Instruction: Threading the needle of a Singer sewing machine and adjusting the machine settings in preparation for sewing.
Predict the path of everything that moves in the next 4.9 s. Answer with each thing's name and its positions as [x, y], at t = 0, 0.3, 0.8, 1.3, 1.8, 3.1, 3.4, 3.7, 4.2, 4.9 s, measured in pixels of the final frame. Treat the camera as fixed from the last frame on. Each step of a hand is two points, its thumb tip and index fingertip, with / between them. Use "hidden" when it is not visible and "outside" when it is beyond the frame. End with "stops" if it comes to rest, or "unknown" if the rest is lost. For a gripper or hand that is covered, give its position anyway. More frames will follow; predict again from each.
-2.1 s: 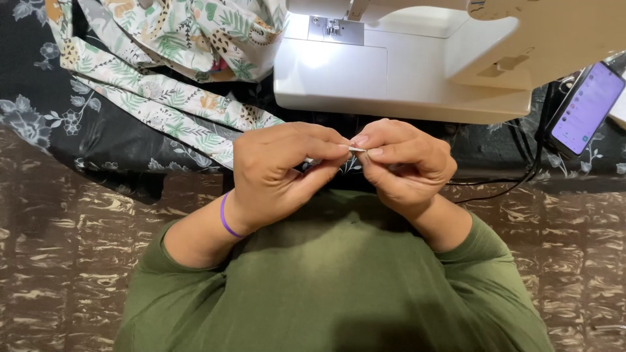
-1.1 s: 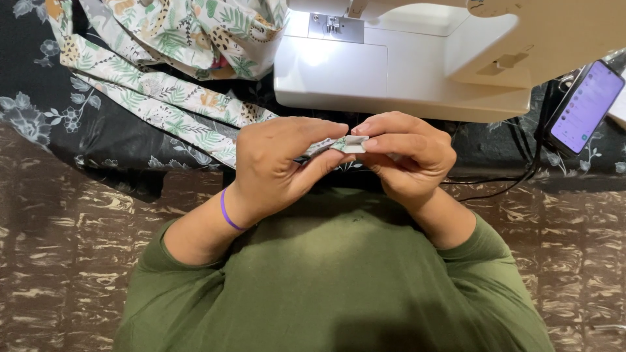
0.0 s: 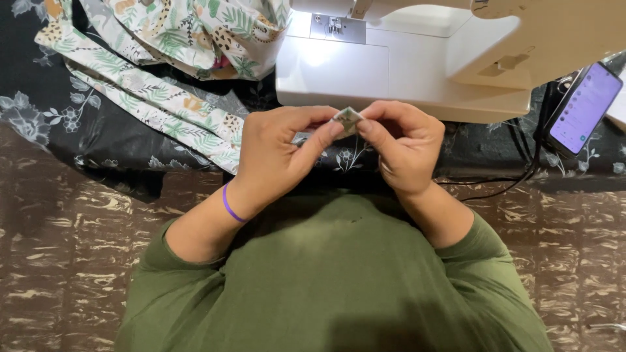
leaf-print fabric garment strap: [168, 95] [155, 103] [133, 87] [139, 82] [148, 77] [148, 77] [151, 77] [151, 74] [156, 74] [158, 74]
left hand: [339, 122]/[343, 116] [325, 99]/[329, 100] [334, 98]/[337, 88] [329, 104]/[342, 99] [331, 99]/[333, 103] [332, 97]/[332, 82] [331, 98]/[333, 90] [334, 94]/[339, 87] [327, 103]/[338, 103] [321, 109]/[334, 118]
right hand: [360, 119]/[365, 114] [344, 105]/[348, 100] [341, 111]/[351, 102] [344, 105]/[355, 104] [350, 104]/[345, 105] [344, 109]/[361, 103] [349, 109]/[366, 98] [348, 110]/[369, 96] [342, 118]/[360, 116] [341, 124]/[349, 129]

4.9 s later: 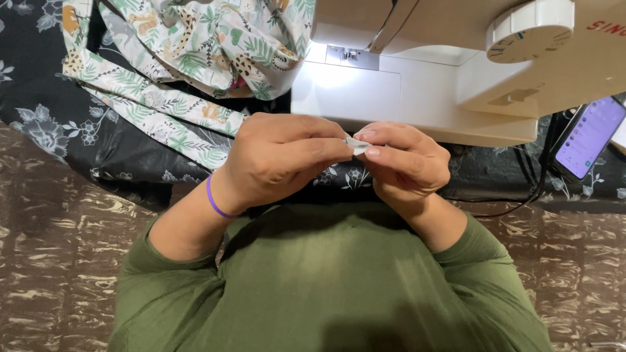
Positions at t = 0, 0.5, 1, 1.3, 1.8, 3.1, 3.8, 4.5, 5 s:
leaf-print fabric garment strap: [186, 107] [180, 105] [183, 102] [181, 101] [179, 102] [167, 104] stops
left hand: [342, 146]/[353, 154] [335, 144]/[350, 144] [338, 142]/[347, 148] [335, 140]/[341, 141] [343, 139]/[358, 138] [329, 141]/[312, 158] [326, 136]/[323, 146] [327, 148]/[319, 153] [324, 155]/[327, 160]
right hand: [356, 152]/[364, 157] [356, 139]/[355, 146] [355, 145]/[353, 150] [348, 142]/[348, 149] [348, 149]/[348, 156] [344, 152]/[372, 163] [342, 150]/[369, 164] [342, 159]/[339, 156] [348, 166]/[341, 168]

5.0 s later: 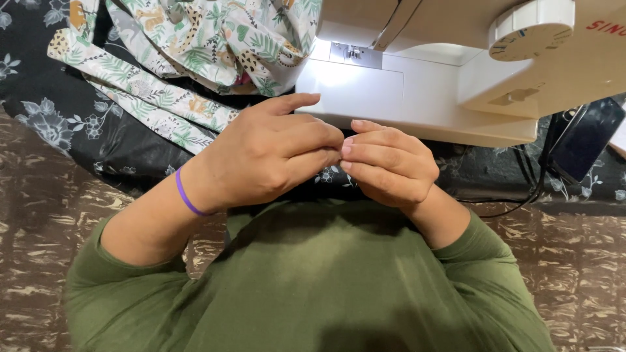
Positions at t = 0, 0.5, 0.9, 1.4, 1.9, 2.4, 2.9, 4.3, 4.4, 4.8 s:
left hand: [328, 150]/[330, 156] [334, 149]/[323, 157] [322, 139]/[321, 145] [332, 145]/[324, 146] [325, 141]/[312, 151] [327, 146]/[314, 152] [330, 145]/[318, 148] [342, 121]/[349, 124] [345, 120]/[349, 123] [340, 109]/[338, 102]
right hand: [351, 163]/[344, 165] [346, 158]/[347, 157] [346, 152]/[357, 157] [347, 149]/[348, 147] [339, 146]/[341, 151] [336, 149]/[342, 149] [338, 149]/[349, 151] [358, 135]/[360, 130] [359, 132]/[358, 133] [362, 104]/[366, 110]

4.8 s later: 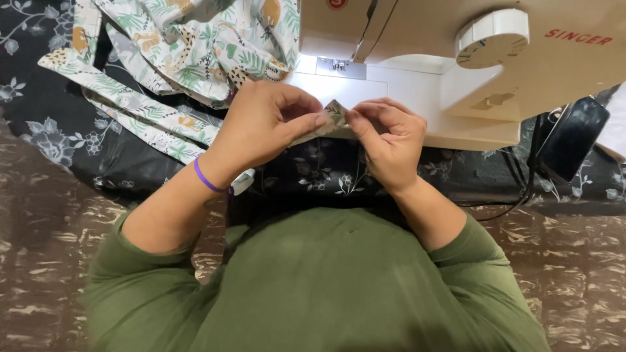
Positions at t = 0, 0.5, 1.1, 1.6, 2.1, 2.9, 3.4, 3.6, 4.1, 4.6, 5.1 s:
leaf-print fabric garment strap: [164, 115] [174, 133] [166, 131] [159, 108] [156, 93] [155, 84] [157, 83] [157, 84] [157, 84] [158, 81] [158, 78]
left hand: [326, 116]/[324, 110] [357, 155]/[339, 109] [331, 106]/[340, 86] [327, 95]/[343, 76] [321, 83]/[331, 75] [317, 84]/[345, 75] [326, 80]/[338, 75] [327, 75]/[350, 67] [314, 79]/[345, 73] [314, 69]/[342, 68] [320, 64]/[324, 79]
right hand: [346, 110]/[351, 116] [349, 80]/[355, 94] [348, 78]/[352, 91] [354, 81]/[361, 96] [347, 88]/[346, 80] [351, 90]/[343, 83] [352, 97]/[343, 91] [358, 103]/[349, 97] [352, 102]/[342, 90] [346, 111]/[343, 91] [349, 106]/[339, 94]

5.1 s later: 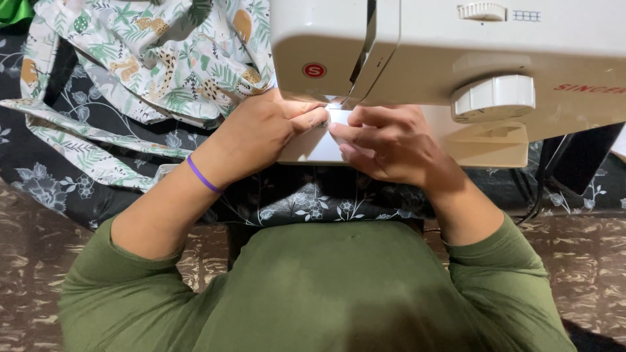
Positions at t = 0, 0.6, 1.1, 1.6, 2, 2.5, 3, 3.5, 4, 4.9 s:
leaf-print fabric garment strap: [135, 146] [136, 143] [136, 144] [137, 144] [136, 144] [139, 151] [141, 152] stops
left hand: [306, 113]/[313, 123] [308, 120]/[342, 111] [297, 119]/[337, 111] [294, 120]/[331, 113] [296, 119]/[334, 110] [308, 118]/[337, 109] [301, 113]/[326, 105] [306, 111]/[329, 103] [311, 123]/[333, 118] [314, 121]/[330, 111]
right hand: [342, 147]/[330, 134] [343, 142]/[333, 127] [343, 140]/[332, 122] [341, 144]/[331, 125] [342, 148]/[333, 125] [341, 146]/[346, 122] [406, 96]/[405, 106] [393, 94]/[395, 108] [367, 105]/[374, 126] [340, 127]/[333, 118]

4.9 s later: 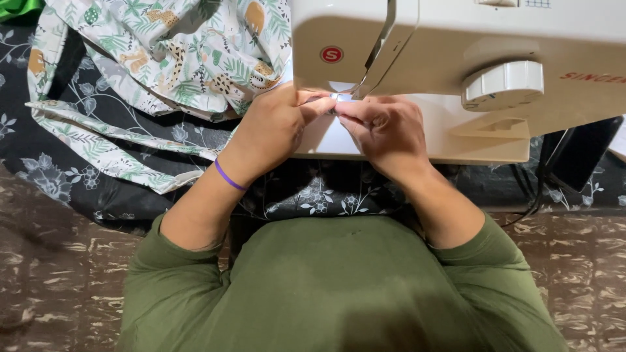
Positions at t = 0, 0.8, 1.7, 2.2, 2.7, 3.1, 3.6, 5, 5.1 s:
left hand: [321, 110]/[336, 101] [331, 105]/[321, 110] [328, 101]/[320, 104] [326, 107]/[308, 117] [333, 102]/[318, 113] [326, 110]/[321, 112] [333, 110]/[334, 110] [324, 109]/[326, 104] [331, 111]/[329, 102]
right hand: [345, 118]/[339, 108] [343, 124]/[344, 123] [345, 130]/[339, 115] [344, 130]/[337, 111] stops

